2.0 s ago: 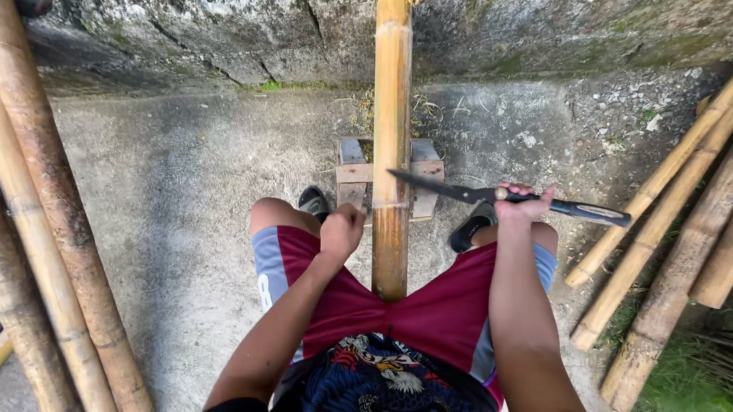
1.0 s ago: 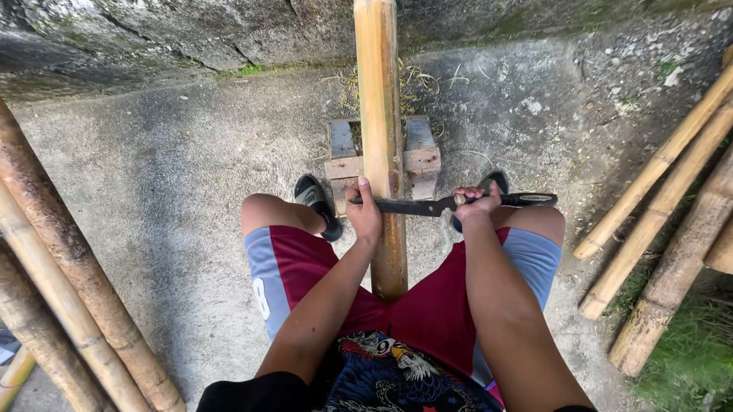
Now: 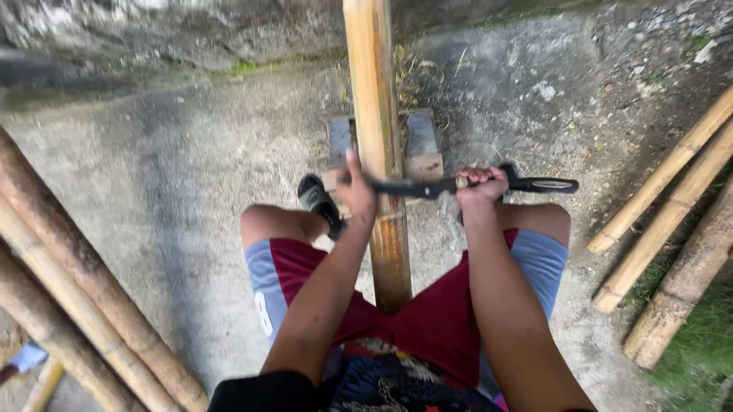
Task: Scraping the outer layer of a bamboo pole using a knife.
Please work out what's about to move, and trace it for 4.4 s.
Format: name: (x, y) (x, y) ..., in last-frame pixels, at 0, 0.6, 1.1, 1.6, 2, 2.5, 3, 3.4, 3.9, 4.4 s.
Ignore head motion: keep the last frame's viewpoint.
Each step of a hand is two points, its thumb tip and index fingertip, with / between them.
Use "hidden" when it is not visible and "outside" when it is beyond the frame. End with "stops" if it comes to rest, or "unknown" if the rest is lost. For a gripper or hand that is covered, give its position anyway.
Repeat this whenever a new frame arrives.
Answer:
black long-handled knife: (454, 184) (455, 180) (456, 199) (454, 189) (455, 181) (451, 171) (450, 118) (448, 71) (452, 26) hidden
left hand: (351, 152)/(361, 166) (358, 150)/(364, 155) (364, 184)/(363, 184) (361, 161)/(363, 176) (357, 163)/(361, 170) (354, 136)/(358, 154) (346, 75)/(353, 104) (339, 30)/(347, 64) (334, 1)/(334, 23) (351, 6)/(340, 21)
right hand: (495, 167)/(490, 179) (496, 163)/(493, 176) (495, 174)/(494, 187) (493, 167)/(490, 179) (496, 159)/(493, 171) (496, 152)/(491, 163) (499, 99)/(493, 108) (497, 53)/(492, 62) outside/(497, 13) (496, 8)/(491, 18)

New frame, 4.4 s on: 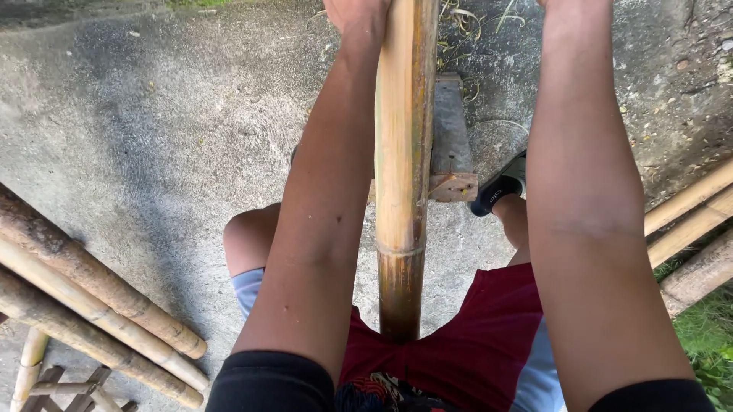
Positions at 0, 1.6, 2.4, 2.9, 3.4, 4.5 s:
black long-handled knife: hidden outside (511, 35) outside (517, 0) (509, 126)
left hand: outside outside outside/(372, 20) outside outside (375, 119)/(371, 104)
right hand: (581, 4)/(572, 21) outside (585, 4)/(578, 21) outside outside/(580, 10) (575, 84)/(571, 106)

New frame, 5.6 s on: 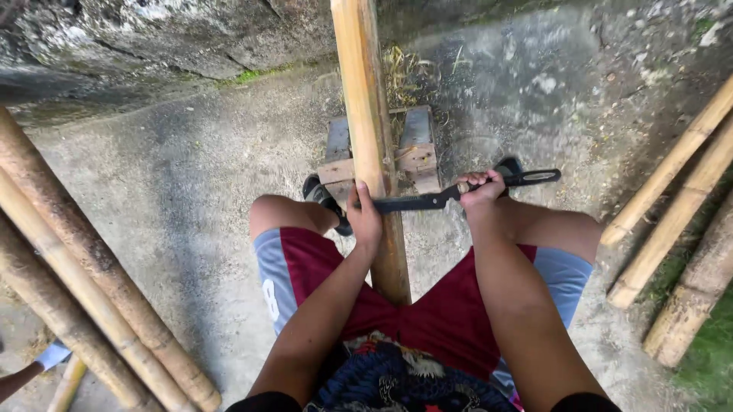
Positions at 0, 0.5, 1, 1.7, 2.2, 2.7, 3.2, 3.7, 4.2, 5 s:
black long-handled knife: (455, 192) (453, 194) (451, 195) (450, 173) (451, 167) (447, 157) (447, 154) (449, 150) (449, 145) (451, 132)
left hand: (363, 179)/(359, 176) (361, 186)/(356, 182) (357, 178)/(361, 181) (351, 152)/(358, 172) (347, 148)/(358, 163) (345, 144)/(355, 157) (343, 142)/(354, 158) (342, 136)/(355, 155) (343, 130)/(354, 147) (341, 116)/(346, 132)
right hand: (490, 167)/(487, 177) (485, 170)/(485, 180) (482, 174)/(482, 183) (484, 154)/(482, 165) (485, 144)/(484, 153) (482, 132)/(482, 141) (483, 127)/(483, 137) (486, 124)/(485, 134) (487, 121)/(487, 131) (492, 107)/(491, 118)

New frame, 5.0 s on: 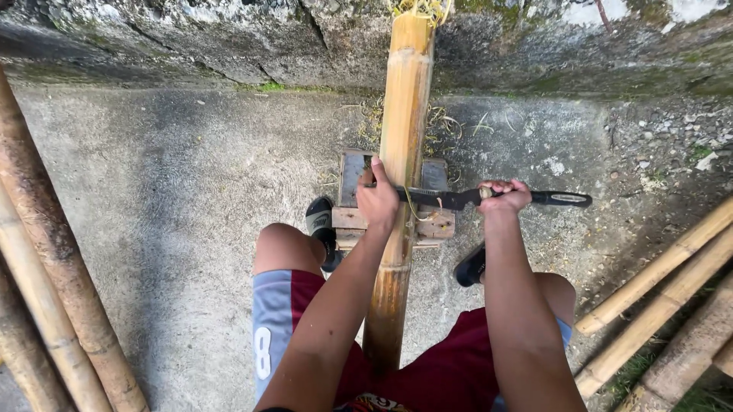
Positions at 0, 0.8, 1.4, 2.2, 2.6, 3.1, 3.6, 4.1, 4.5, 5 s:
black long-handled knife: (474, 196) (471, 192) (473, 166) (478, 128) (486, 91) (488, 80) (496, 57) (480, 156) (484, 139) (485, 144)
left hand: (374, 158)/(372, 171) (378, 145)/(377, 159) (375, 110)/(377, 126) (380, 63)/(383, 89) (383, 18)/(389, 51) (387, 10)/(392, 52) outside/(393, 25) (376, 127)/(386, 141) (381, 87)/(389, 107) (377, 95)/(390, 118)
right hand: (514, 180)/(512, 190) (514, 178)/(511, 187) (515, 156)/(513, 163) (521, 124)/(520, 129) (533, 90)/(529, 94) (546, 75)/(530, 83) (554, 55)/(542, 68) (528, 139)/(525, 155) (532, 130)/(529, 143) (536, 133)/(534, 143)

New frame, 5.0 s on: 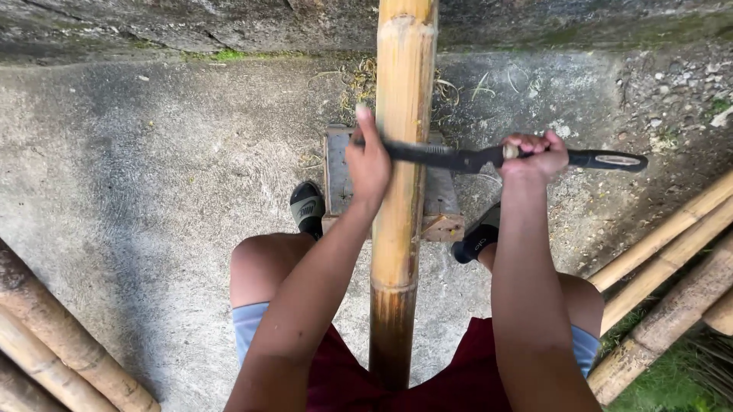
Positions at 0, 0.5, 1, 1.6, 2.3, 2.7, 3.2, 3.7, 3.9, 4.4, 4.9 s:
black long-handled knife: (495, 157) (501, 146) (498, 142) (511, 55) (500, 93) (501, 75) (499, 66) (506, 171) (497, 217) (472, 267) (468, 267)
left hand: (365, 111)/(380, 126) (362, 97)/(377, 123) (367, 89)/(378, 104) outside/(369, 42) (365, 32)/(380, 82) outside/(382, 57) outside/(378, 35) (402, 151)/(361, 138) (409, 207)/(362, 186) (408, 271)/(368, 247) (397, 258)/(374, 240)
right hand: (551, 132)/(550, 148) (563, 113)/(557, 128) (555, 117)/(551, 131) (575, 39)/(567, 56) (560, 72)/(557, 86) (559, 64)/(556, 76) (559, 55)/(552, 67) (556, 141)/(555, 156) (539, 182)/(539, 202) (499, 233)/(497, 247) (491, 235)/(490, 249)

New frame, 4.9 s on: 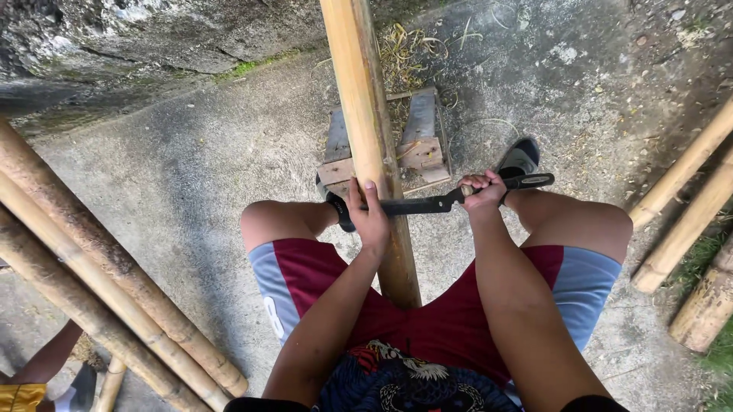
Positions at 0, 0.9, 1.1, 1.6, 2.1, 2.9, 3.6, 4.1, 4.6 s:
left hand: (368, 184)/(353, 178) (369, 183)/(354, 179) (369, 184)/(356, 179) (361, 162)/(357, 175) (370, 188)/(356, 184) (374, 192)/(361, 188) (362, 192)/(355, 186) (362, 177)/(354, 185) (362, 179)/(350, 184)

